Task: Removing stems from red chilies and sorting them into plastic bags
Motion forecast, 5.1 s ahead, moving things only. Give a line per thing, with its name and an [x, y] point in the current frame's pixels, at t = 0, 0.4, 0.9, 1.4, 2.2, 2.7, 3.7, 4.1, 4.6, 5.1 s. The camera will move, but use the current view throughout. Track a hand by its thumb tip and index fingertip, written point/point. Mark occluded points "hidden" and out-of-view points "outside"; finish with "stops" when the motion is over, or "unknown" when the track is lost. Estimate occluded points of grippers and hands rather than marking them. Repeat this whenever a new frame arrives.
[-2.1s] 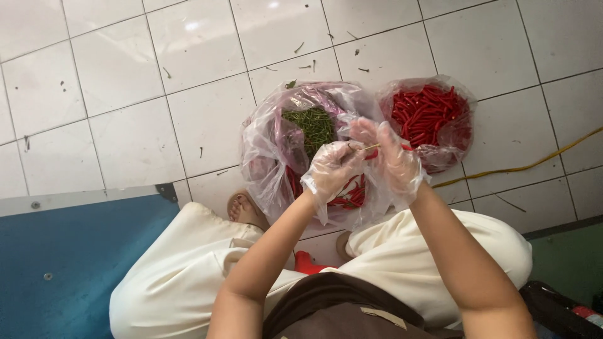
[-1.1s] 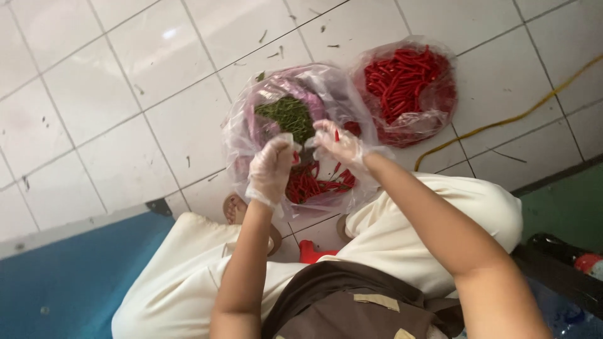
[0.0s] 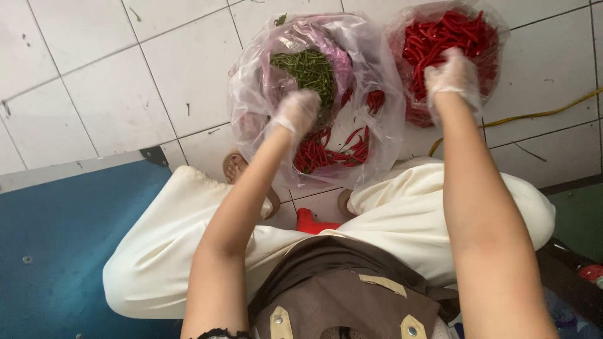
bunch of red chilies: hidden hidden [357, 148] [361, 138] [370, 126] [356, 156] [360, 135] [374, 123] [388, 110] [391, 115]
left hand: [294, 98]/[282, 105] [303, 162]/[306, 150] [323, 149]/[324, 151] [348, 130]/[346, 129] [332, 118]/[334, 116] [350, 148]/[352, 150] [354, 134]/[355, 129] [318, 104]/[327, 113] [354, 144]/[357, 141] [346, 142]/[354, 133]
right hand: [428, 76]/[440, 60] [335, 157]/[347, 156] [358, 162]/[365, 165] [353, 155]/[350, 155] [356, 144]/[357, 149] [351, 175]/[367, 187] [344, 157]/[344, 159] [356, 138]/[357, 138] [366, 110]/[366, 119] [399, 92]/[385, 95]

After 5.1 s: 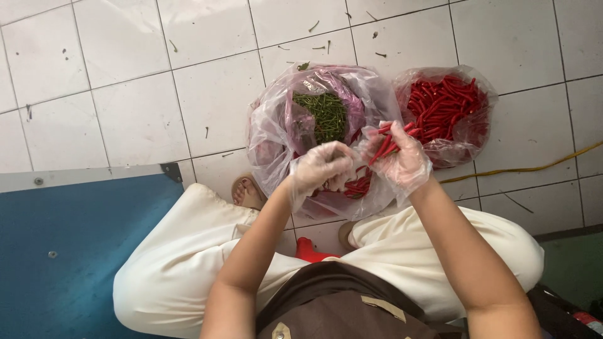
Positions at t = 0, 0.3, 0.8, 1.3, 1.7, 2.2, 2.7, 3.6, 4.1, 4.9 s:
bunch of red chilies: [388, 142] [378, 141] [364, 148] [411, 136] hidden hidden hidden hidden hidden hidden
bunch of red chilies: hidden hidden hidden hidden hidden hidden [358, 179] [351, 149] [376, 135] [394, 143]
left hand: [348, 163]/[355, 155] [368, 168]/[372, 156] [359, 173]/[351, 167] [331, 132]/[326, 128] [317, 120]/[306, 120] [309, 193]/[305, 182] [331, 198]/[323, 193] [349, 149]/[348, 147] [328, 122]/[320, 113] [361, 178]/[370, 175]
right hand: [397, 122]/[384, 124] [379, 130]/[368, 131] [354, 134]/[340, 148] [420, 125]/[424, 131] [402, 117]/[398, 113] [329, 191]/[331, 191] [364, 198]/[370, 195] [350, 175]/[345, 171] [360, 158]/[362, 143] [377, 138]/[376, 148]

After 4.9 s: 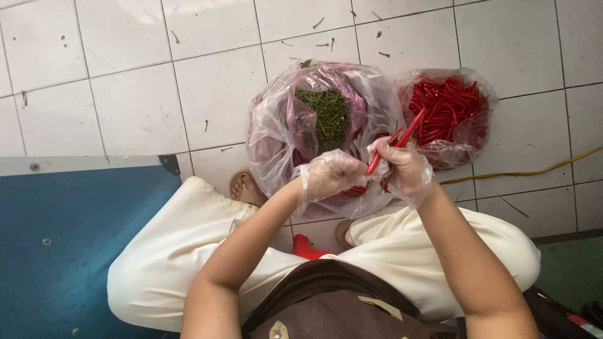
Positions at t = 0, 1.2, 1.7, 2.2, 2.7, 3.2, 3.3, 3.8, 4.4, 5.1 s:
bunch of red chilies: [396, 144] [385, 155] [383, 152] [379, 159] [369, 164] [365, 177] [373, 158] [392, 142] [390, 148] [388, 155]
left hand: [361, 179]/[370, 176] [348, 148]/[349, 144] [349, 142]/[347, 139] [337, 141]/[342, 139] [357, 156]/[356, 158] [352, 167]/[352, 171] [343, 142]/[346, 143] [367, 163]/[366, 169] [369, 168]/[369, 169] [358, 171]/[368, 164]
right hand: [379, 139]/[377, 149] [383, 136]/[372, 143] [365, 149]/[364, 153] [356, 168]/[364, 183] [346, 178]/[359, 193] [356, 181]/[362, 178] [350, 157]/[354, 164] [388, 127]/[377, 132] [407, 125]/[389, 142] [394, 117]/[383, 150]

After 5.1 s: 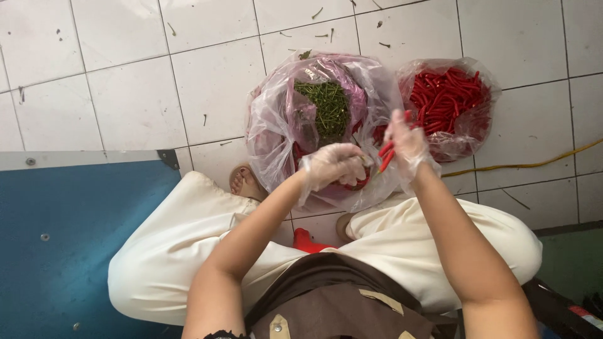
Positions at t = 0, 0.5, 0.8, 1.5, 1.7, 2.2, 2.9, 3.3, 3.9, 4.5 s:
bunch of red chilies: hidden hidden hidden hidden hidden [356, 177] [383, 134] [383, 132] [365, 149] [356, 155]
left hand: [359, 165]/[369, 158] [377, 179]/[379, 176] [385, 183]/[389, 177] [329, 159]/[331, 160] [318, 198]/[325, 200] [320, 175]/[321, 179] [353, 158]/[354, 149] [349, 145]/[354, 133] stops
right hand: [395, 109]/[383, 144] [423, 118]/[397, 140] [404, 118]/[395, 137] [390, 122]/[384, 112] [368, 182]/[357, 174] [362, 186]/[365, 187] [372, 138]/[365, 143] [365, 131]/[362, 131] [353, 155]/[358, 155] [353, 160]/[349, 158]

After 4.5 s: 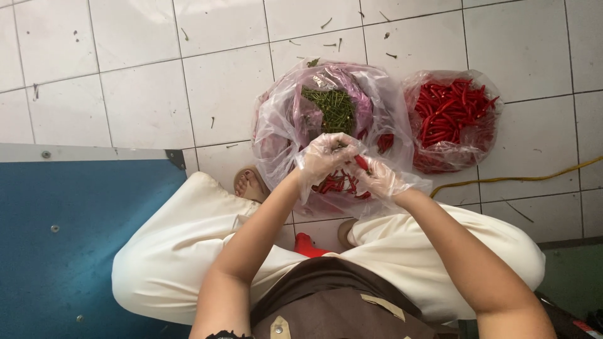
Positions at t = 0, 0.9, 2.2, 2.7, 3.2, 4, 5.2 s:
bunch of red chilies: [362, 163] [381, 141] [435, 111] hidden hidden hidden hidden
left hand: [357, 150]/[359, 146] [374, 160]/[372, 155] [333, 125]/[328, 122] [318, 117]/[317, 107] [377, 125]/[375, 121] [379, 133]/[385, 130] [328, 190]/[326, 188]
right hand: [359, 168]/[354, 166] [378, 131]/[366, 139] [424, 123]/[435, 117] [459, 121]/[453, 128] [385, 131]/[386, 125] [394, 134]/[384, 127] [369, 170]/[361, 168]

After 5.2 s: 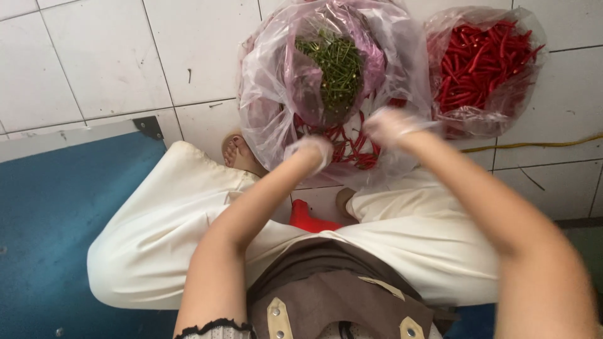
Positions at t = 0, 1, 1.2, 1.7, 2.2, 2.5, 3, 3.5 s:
bunch of red chilies: hidden [384, 130] [378, 127] [390, 105] [414, 109] [399, 116] [408, 106] [409, 105]
left hand: [327, 151]/[325, 149] [361, 112]/[370, 102] [366, 109]/[370, 94] [322, 79]/[323, 71] [340, 88]/[344, 77] [351, 108]/[360, 94] [363, 130]/[374, 123] [350, 125]/[364, 112]
right hand: [375, 133]/[366, 129] [372, 141]/[374, 136] [367, 137]/[366, 133] [380, 124]/[373, 114] [404, 90]/[398, 86] [373, 107]/[376, 100] [392, 91]/[393, 94] [396, 91]/[397, 97]

